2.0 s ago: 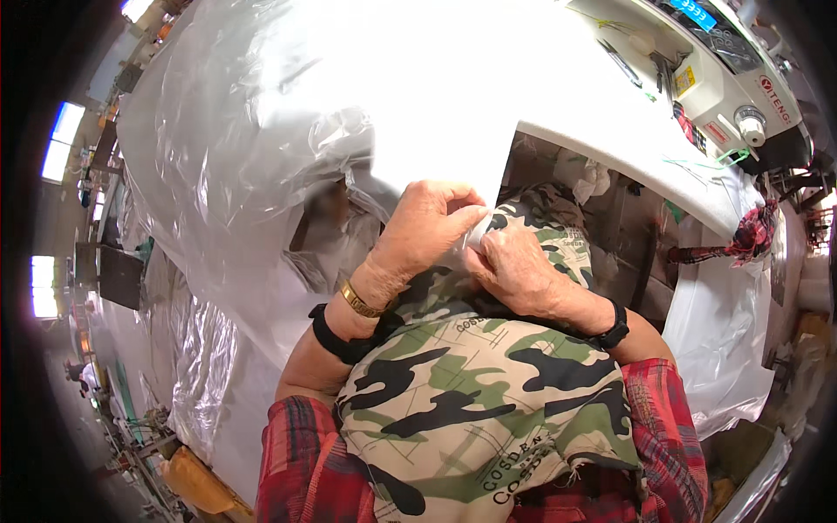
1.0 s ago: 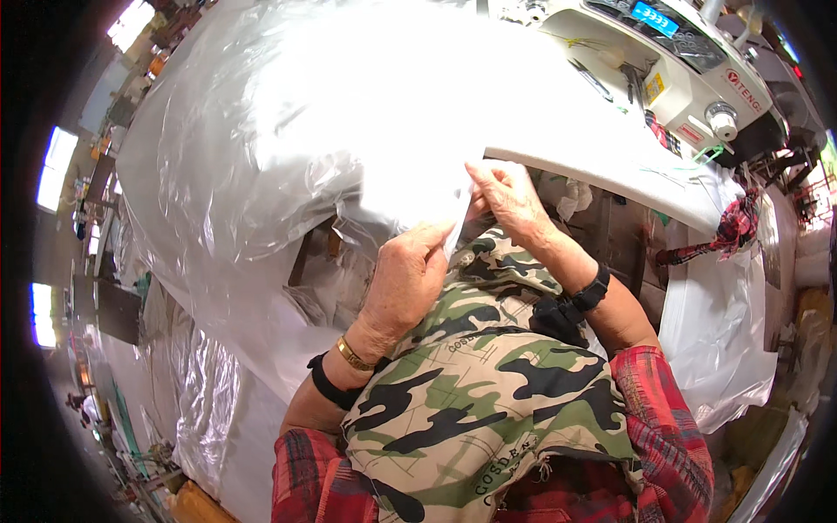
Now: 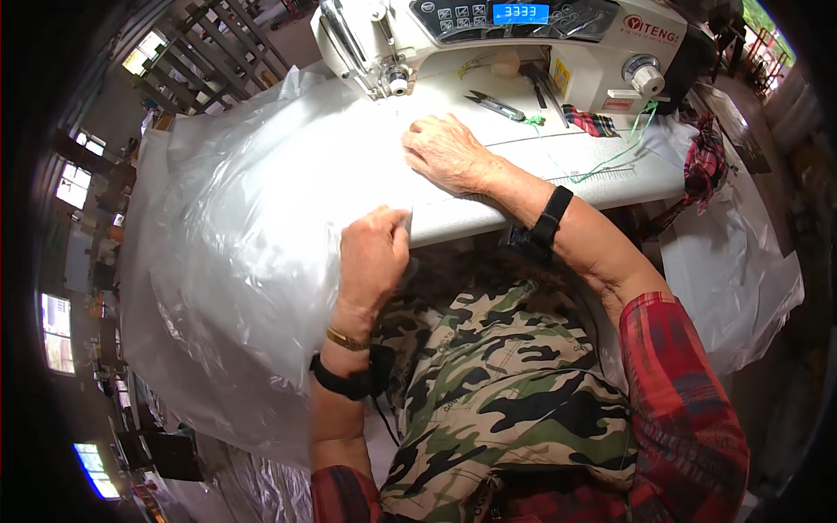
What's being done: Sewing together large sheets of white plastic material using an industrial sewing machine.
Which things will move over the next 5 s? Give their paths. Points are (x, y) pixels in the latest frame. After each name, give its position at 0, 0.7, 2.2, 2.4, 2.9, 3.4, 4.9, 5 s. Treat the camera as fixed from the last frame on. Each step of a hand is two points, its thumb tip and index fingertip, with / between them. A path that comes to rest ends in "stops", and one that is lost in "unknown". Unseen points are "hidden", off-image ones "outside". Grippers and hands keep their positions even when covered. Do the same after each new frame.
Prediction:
large white and translucent plastic sheeting: (268, 235) (241, 246) (242, 250) (243, 254) stops
left hand: (398, 226)/(406, 214) (319, 235)/(319, 213) (390, 198)/(382, 187) (386, 202)/(382, 192) (396, 212)/(403, 191) (411, 212)/(413, 194) (415, 213)/(411, 200) (417, 216)/(415, 202)
right hand: (408, 158)/(414, 151) (413, 191)/(413, 171) (419, 198)/(421, 167) (421, 194)/(425, 170) (433, 189)/(420, 175) (436, 206)/(431, 194) (433, 194)/(432, 188) (434, 194)/(433, 187)

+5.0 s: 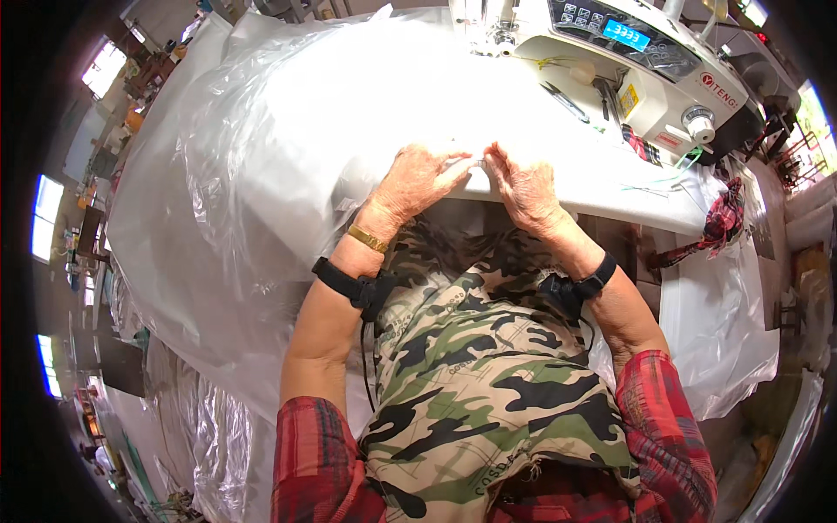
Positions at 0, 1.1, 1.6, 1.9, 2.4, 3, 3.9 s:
left hand: (468, 174)/(469, 161) (478, 171)/(474, 169) (468, 182)/(467, 169) (466, 181)/(465, 167) (467, 165)/(474, 153) (466, 151)/(464, 147) (453, 137)/(457, 121)
right hand: (490, 158)/(490, 153) (493, 167)/(483, 154) (493, 175)/(478, 163) (499, 174)/(479, 154) (477, 174)/(479, 154) (477, 170)/(472, 146) (473, 147)/(478, 137)

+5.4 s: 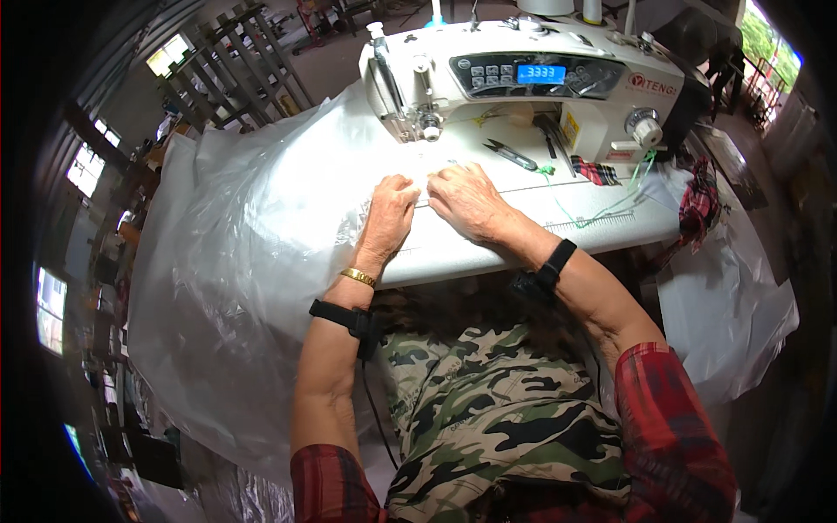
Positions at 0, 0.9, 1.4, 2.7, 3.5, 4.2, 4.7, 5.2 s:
large white and translucent plastic sheeting: (268, 242) (259, 242) (260, 239) (261, 224) (267, 239) (299, 236) (291, 259) (297, 286)
left hand: (411, 200)/(417, 192) (381, 185)/(394, 164) (414, 195)/(413, 188) (407, 182)/(415, 181) (409, 176)/(408, 177) (290, 140)/(293, 115) (265, 269)/(256, 272) (186, 347)/(186, 329)
right hand: (435, 202)/(435, 195) (434, 204)/(436, 201) (432, 205)/(437, 200) (428, 202)/(439, 182) (429, 198)/(438, 177) (439, 193)/(448, 171) (447, 202)/(452, 185) (423, 313)/(419, 306)

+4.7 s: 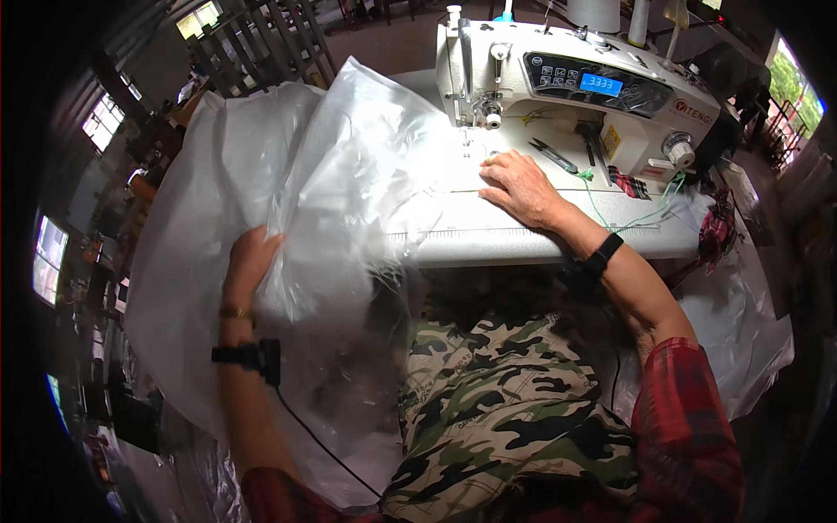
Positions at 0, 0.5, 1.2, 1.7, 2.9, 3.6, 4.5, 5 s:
large white and translucent plastic sheeting: (314, 229) (324, 255) (343, 260) (342, 257) (329, 270) (321, 275) (327, 289) (332, 293)
left hand: (282, 238)/(271, 240) (194, 304)/(195, 286) (340, 307)/(348, 282) (340, 257)/(333, 225) (455, 313)/(445, 312) (442, 323)/(444, 304) (442, 327)/(446, 318) (440, 332)/(444, 289)
right hand: (483, 192)/(489, 177) (444, 301)/(439, 294) (486, 319)/(454, 303) (445, 323)/(438, 335) (439, 380)/(451, 374) (471, 188)/(459, 174) (472, 170)/(467, 167) (472, 167)/(470, 161)

